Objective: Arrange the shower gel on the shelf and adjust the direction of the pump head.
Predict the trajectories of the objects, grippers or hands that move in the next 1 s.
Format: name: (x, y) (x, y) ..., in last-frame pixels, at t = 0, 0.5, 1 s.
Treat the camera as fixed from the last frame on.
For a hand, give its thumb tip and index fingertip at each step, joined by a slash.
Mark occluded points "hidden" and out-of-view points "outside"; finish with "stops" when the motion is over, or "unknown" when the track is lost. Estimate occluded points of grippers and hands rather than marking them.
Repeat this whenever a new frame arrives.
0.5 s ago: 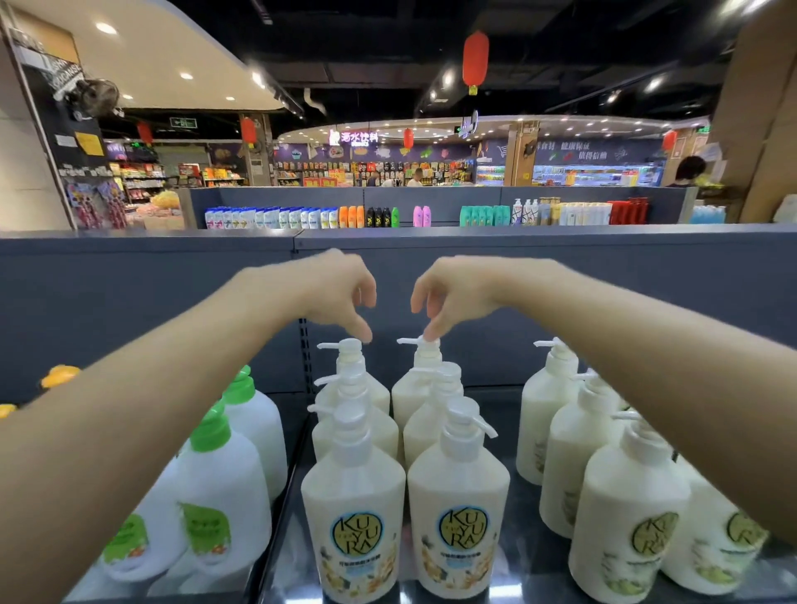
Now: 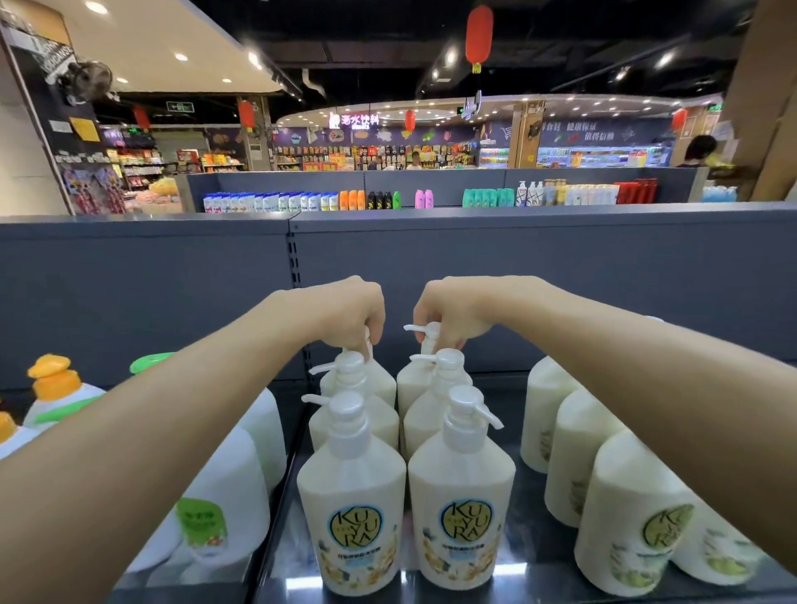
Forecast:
left hand: (368, 357)/(372, 344) (359, 347)/(368, 346) (375, 295)/(353, 271)
right hand: (432, 355)/(428, 350) (437, 346)/(421, 350) (405, 313)/(409, 291)

